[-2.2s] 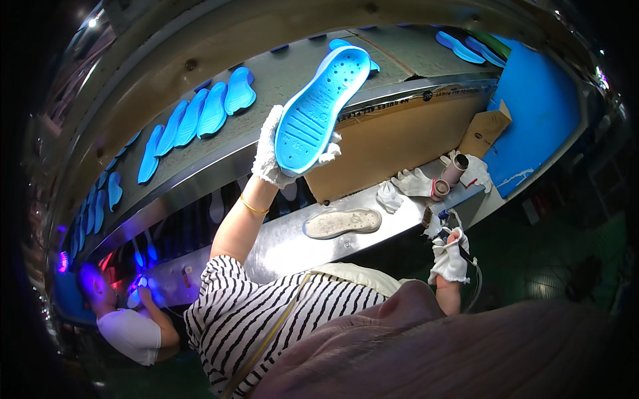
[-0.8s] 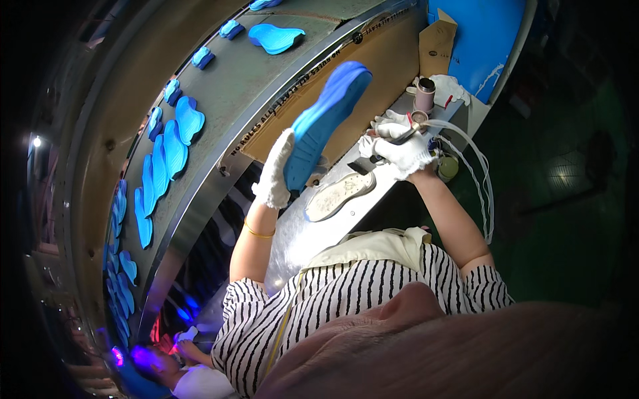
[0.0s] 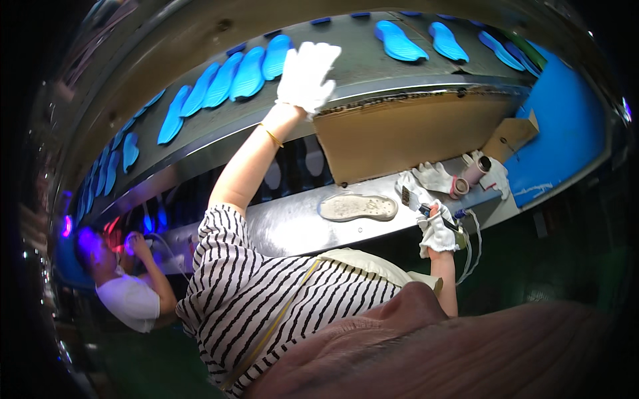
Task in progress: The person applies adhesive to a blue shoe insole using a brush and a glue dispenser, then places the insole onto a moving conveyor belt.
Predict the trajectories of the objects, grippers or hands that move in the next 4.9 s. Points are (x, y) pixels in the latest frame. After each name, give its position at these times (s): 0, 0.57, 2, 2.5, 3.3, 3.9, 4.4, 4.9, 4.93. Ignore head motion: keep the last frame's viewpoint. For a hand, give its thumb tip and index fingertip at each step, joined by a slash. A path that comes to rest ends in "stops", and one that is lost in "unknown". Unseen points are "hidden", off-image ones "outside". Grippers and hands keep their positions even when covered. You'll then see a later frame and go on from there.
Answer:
blue shoe insole: (277, 57) (237, 133) (329, 208) (329, 218) (297, 166) (353, 177) (353, 186) (324, 139) (319, 135)
black-handled glue brush with hose: (427, 210) (405, 203) (357, 225) (372, 232) (367, 230) (380, 221) (377, 216) (403, 195) (404, 193)
left hand: (329, 81)/(331, 53) (152, 108)/(176, 111) (298, 170)/(341, 170) (297, 194)/(340, 195) (259, 174)/(330, 147) (349, 154)/(363, 167) (365, 159)/(367, 166) (299, 128)/(334, 136) (291, 130)/(330, 135)
right hand: (429, 208)/(429, 204) (399, 201)/(401, 195) (348, 223)/(348, 214) (362, 235)/(364, 229) (353, 229)/(356, 224) (365, 230)/(365, 226) (364, 224)/(364, 218) (390, 202)/(392, 193) (391, 201)/(395, 191)

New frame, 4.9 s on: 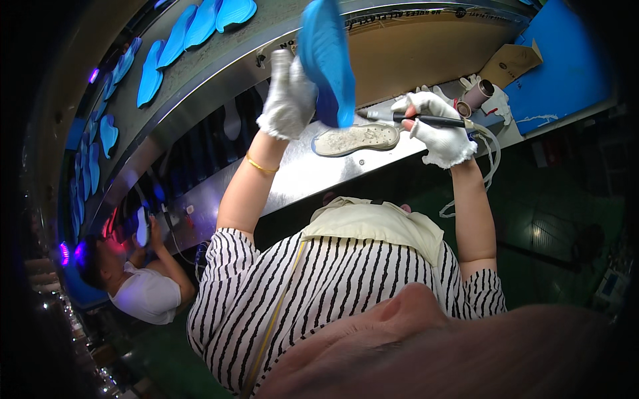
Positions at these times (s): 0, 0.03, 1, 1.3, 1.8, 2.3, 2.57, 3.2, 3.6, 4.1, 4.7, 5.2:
blue shoe insole: (329, 62) (321, 59) (357, 119) (347, 108) (355, 86) (346, 73) (346, 74) (371, 78) (374, 82) (372, 84) (383, 124) (387, 115)
black-handled glue brush with hose: (419, 120) (420, 117) (391, 150) (389, 152) (391, 156) (396, 146) (396, 146) (387, 161) (395, 150) (391, 150) (404, 142) (427, 120)
left hand: (295, 55)/(334, 61) (284, 58)/(330, 60) (324, 97)/(366, 95) (307, 90)/(355, 83) (309, 89)/(362, 77) (301, 84)/(356, 66) (298, 78)/(356, 63) (326, 64)/(363, 71) (331, 65)/(364, 73) (334, 64)/(368, 73) (373, 90)/(381, 100) (351, 83)/(399, 105)
right hand: (405, 127)/(408, 118) (406, 126)/(410, 115) (376, 148)/(378, 137) (374, 153)/(374, 144) (377, 152)/(381, 142) (377, 150)/(378, 142) (381, 150)/(380, 143) (376, 164)/(375, 155) (383, 158)/(380, 150) (378, 159)/(374, 154) (390, 155)/(388, 145) (416, 124)/(416, 115)

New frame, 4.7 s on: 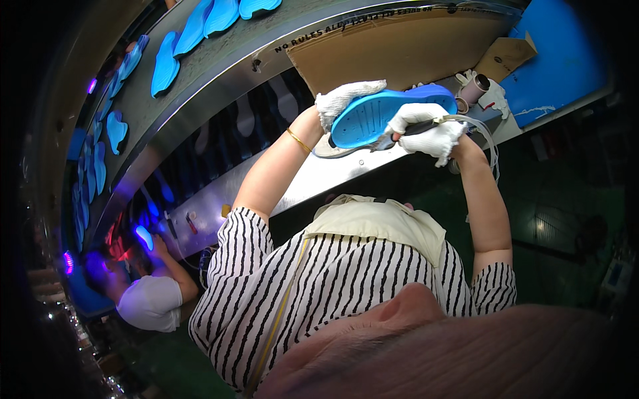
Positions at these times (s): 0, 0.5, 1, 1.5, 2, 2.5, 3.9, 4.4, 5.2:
blue shoe insole: (391, 113) (396, 102) (390, 102) outside outside outside outside hidden hidden
blue shoe insole: (260, 5) (260, 5) (260, 5) (260, 5) (260, 5) (260, 5) (349, 141) (336, 145) (296, 112)
blue shoe insole: (223, 15) (223, 15) (223, 15) (223, 15) (220, 0) (189, 34) stops
blue shoe insole: (193, 28) (193, 28) (193, 28) (193, 28) (184, 27) (160, 54) stops
black-handled glue brush with hose: (411, 130) (431, 109) (441, 108) (453, 109) (437, 117) (425, 118) (369, 119) (361, 158) (367, 147)
left hand: (381, 83)/(388, 93) (361, 77)/(405, 96) (358, 79)/(393, 95) outside (257, 14)/outside (259, 16)/outside (300, 108)/(340, 95) (289, 105)/(336, 100) (249, 125)/(315, 83)
right hand: (399, 141)/(396, 133) (421, 113)/(421, 105) (429, 114)/(430, 104) (445, 114)/(451, 105) (426, 120)/(431, 109) (413, 121)/(418, 109) (352, 120)/(358, 105) (350, 161)/(350, 149) (350, 161)/(353, 152)

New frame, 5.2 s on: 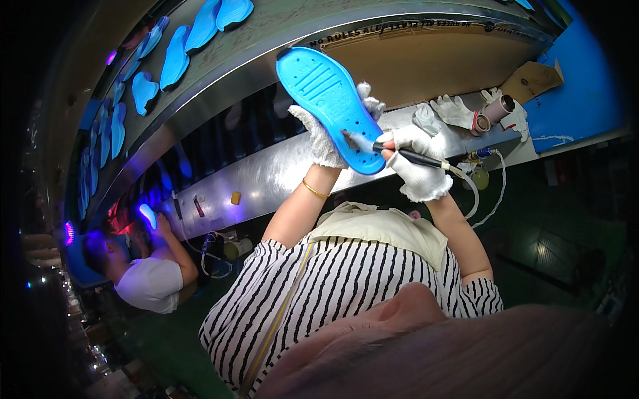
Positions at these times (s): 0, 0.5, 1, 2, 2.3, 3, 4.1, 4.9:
blue shoe insole: (332, 108) (336, 93) (381, 110) (348, 105) (384, 137) (370, 124) (377, 83) (374, 77)
black-handled glue brush with hose: (399, 153) (399, 160) (397, 164) (436, 133) (445, 130) (402, 161) (425, 155) (412, 169)
left hand: (284, 114)/(355, 83) (285, 104)/(367, 75) (377, 79)/(387, 96) (314, 72)/(364, 82) (363, 114)/(401, 121) (333, 97)/(383, 95) (329, 91)/(388, 77) (324, 73)/(392, 74)
right hand: (381, 163)/(386, 155) (387, 165)/(388, 157) (386, 171)/(385, 164) (422, 137)/(429, 127) (429, 124)/(437, 114) (391, 162)/(396, 149) (406, 156)/(411, 146) (397, 173)/(397, 166)

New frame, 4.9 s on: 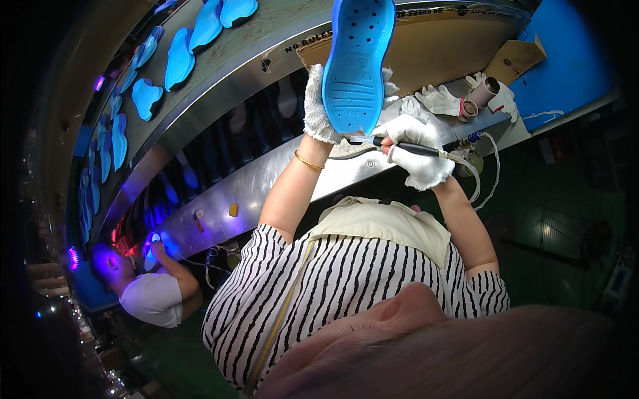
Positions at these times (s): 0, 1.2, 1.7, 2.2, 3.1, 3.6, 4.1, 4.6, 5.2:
blue shoe insole: (356, 62) (398, 116) (410, 111) (394, 98) outside stops
blue shoe insole: (238, 10) (238, 10) (238, 10) (238, 10) outside (221, 60) (337, 160) (353, 142) (348, 150)
black-handled glue brush with hose: (404, 147) (412, 144) (427, 121) (441, 114) (436, 138) (438, 121) (404, 122) (397, 119) (401, 153)
left hand: (311, 65)/(375, 62) (379, 81)/(389, 88) (380, 79)/(405, 100) (361, 71)/(393, 84) (261, 11)/(257, 5) (140, 67)/(166, 62) (299, 102)/(355, 101) (311, 103)/(362, 95) (310, 121)/(363, 124)
right hand: (390, 152)/(389, 145) (406, 154)/(402, 148) (419, 125)/(418, 117) (436, 117)/(438, 114) (420, 138)/(426, 129) (424, 121)/(429, 113) (391, 122)/(395, 111) (376, 121)/(380, 103) (382, 157)/(384, 149)

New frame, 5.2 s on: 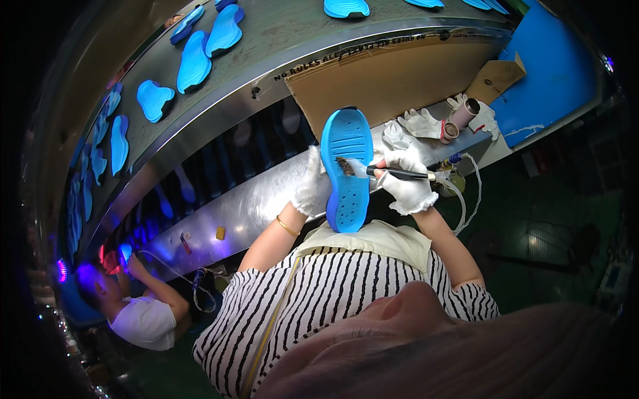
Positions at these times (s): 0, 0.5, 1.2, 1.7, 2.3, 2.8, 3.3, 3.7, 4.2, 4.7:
blue shoe insole: (346, 170) (320, 132) (330, 121) (344, 136) (327, 116) (345, 163) (345, 157) (326, 145) (340, 123) (344, 104)
black-handled glue brush with hose: (391, 173) (376, 182) (378, 174) (384, 170) (406, 159) (406, 146) (375, 173) (373, 183) (387, 183) (393, 176)
left hand: (308, 143)/(356, 146) (279, 130)/(346, 111) (291, 122)/(350, 105) (350, 103)/(360, 113) (302, 92)/(340, 98) (328, 144)/(362, 145) (315, 133)/(355, 127) (292, 127)/(337, 115) (301, 128)/(351, 111) (302, 116)/(355, 98)
right hand: (374, 176)/(376, 169) (358, 181)/(362, 173) (368, 185)/(366, 178) (370, 183)/(367, 178) (392, 168)/(393, 163) (388, 146)/(394, 136) (361, 171)/(364, 159) (358, 185)/(359, 175) (368, 186)/(371, 177) (380, 177)/(381, 170)

